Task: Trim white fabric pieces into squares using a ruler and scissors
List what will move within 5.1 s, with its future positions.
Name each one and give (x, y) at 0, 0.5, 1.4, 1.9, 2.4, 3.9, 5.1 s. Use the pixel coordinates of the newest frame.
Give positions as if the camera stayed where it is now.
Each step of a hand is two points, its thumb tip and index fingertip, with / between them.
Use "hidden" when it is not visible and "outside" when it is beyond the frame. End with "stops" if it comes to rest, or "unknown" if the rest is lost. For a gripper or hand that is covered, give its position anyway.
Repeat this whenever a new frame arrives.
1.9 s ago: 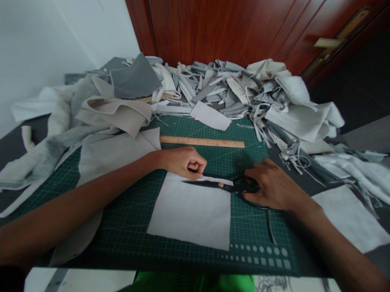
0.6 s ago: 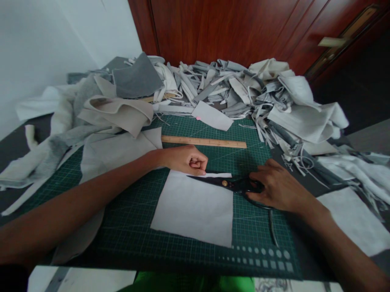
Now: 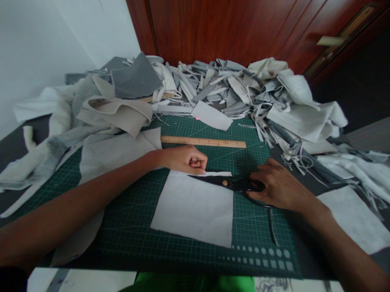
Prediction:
black scissors: (228, 184) (228, 183) (222, 182) (217, 180) (217, 182) (217, 185) (219, 185)
right hand: (244, 190)/(257, 190) (245, 190)/(258, 190) (238, 190)/(249, 189) (234, 190)/(244, 188) (231, 190)/(243, 188) (234, 191)/(247, 193) (236, 192)/(248, 194)

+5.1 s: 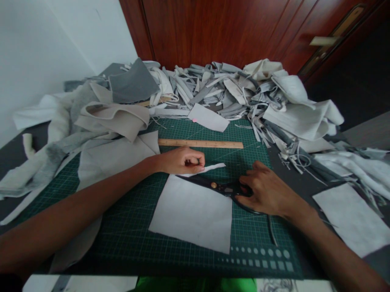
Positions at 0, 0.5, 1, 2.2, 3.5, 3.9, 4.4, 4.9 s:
black scissors: (218, 187) (218, 187) (218, 185) (205, 185) (205, 182) (204, 182) (204, 184) (205, 185)
left hand: (204, 171)/(198, 172) (204, 172)/(198, 172) (204, 171)/(199, 171) (206, 170)/(198, 170) (180, 171)/(177, 173) (180, 171)/(178, 172) (177, 176)/(175, 176) (180, 175)/(176, 176)
right hand: (235, 194)/(247, 196) (234, 194)/(247, 196) (234, 193)/(248, 195) (220, 192)/(233, 191) stops

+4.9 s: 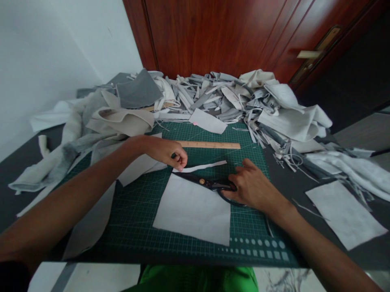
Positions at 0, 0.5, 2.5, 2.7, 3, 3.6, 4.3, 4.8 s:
black scissors: (206, 182) (208, 183) (260, 128) (265, 128) (251, 129) (221, 158) stops
white fabric square: (194, 210) (198, 211) (205, 180) (211, 179) (214, 179) (212, 177) (213, 179) (213, 180)
thin white fabric strip: (200, 167) (203, 160) (224, 146) stops
left hand: (183, 171)/(179, 173) (185, 163)/(181, 164) (206, 154)/(203, 154) (211, 156)/(207, 156) (208, 151)/(203, 162) (198, 150)/(193, 161) (200, 151)/(197, 162) (200, 151)/(199, 162)
right hand: (220, 189)/(234, 187) (225, 188)/(239, 188) (252, 145)/(253, 160) (253, 147)/(250, 157) (246, 147)/(247, 156) (235, 169)/(237, 167) (235, 168)/(240, 167) (236, 168)/(241, 167)

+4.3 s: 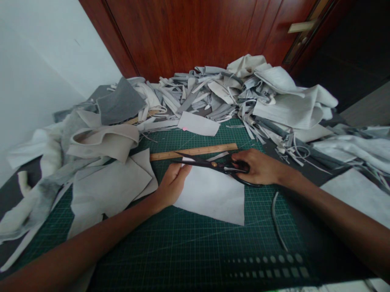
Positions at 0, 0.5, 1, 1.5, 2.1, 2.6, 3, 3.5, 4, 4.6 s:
black scissors: (217, 165) (217, 166) (218, 165) (218, 166) (218, 165) (234, 138) (248, 138) (233, 155) (239, 161) (238, 172)
white fabric square: (211, 192) (212, 193) (212, 194) (212, 194) (212, 193) (211, 190) (213, 193) (201, 184) (181, 194) (182, 194)
left hand: (191, 163)/(190, 176) (192, 163)/(193, 175) (192, 164)/(190, 176) (194, 164)/(189, 179) (194, 164)/(190, 178) (192, 160)/(198, 170) (207, 177)/(207, 168) (191, 165)/(196, 164) (170, 172)/(174, 171) (170, 172)/(180, 167)
right hand: (235, 174)/(240, 172) (236, 174)/(241, 172) (236, 174)/(243, 172) (235, 174)/(244, 173) (235, 171)/(247, 172) (238, 159)/(251, 164) (245, 160)/(254, 162) (245, 169)/(251, 166) (253, 173)/(256, 171) (257, 181)/(259, 176)

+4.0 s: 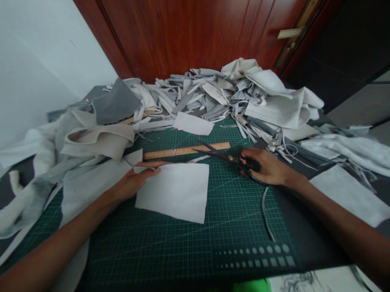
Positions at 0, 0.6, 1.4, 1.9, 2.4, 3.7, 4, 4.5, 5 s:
black scissors: (232, 160) (230, 170) (230, 170) (230, 170) (231, 171) (232, 173) stops
left hand: (164, 170)/(168, 169) (164, 170)/(175, 166) stops
right hand: (244, 171)/(248, 168) (248, 178)/(250, 173) (249, 178)/(251, 173) (247, 178)/(251, 173) (248, 179)/(252, 175) (247, 179)/(257, 178) stops

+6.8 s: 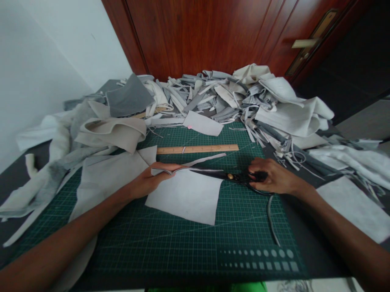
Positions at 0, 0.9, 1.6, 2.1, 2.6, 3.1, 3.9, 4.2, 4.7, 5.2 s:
white fabric square: (186, 195) hidden (186, 198) (186, 199) (186, 199) (187, 199) (189, 198) (191, 199) (190, 203) (188, 201)

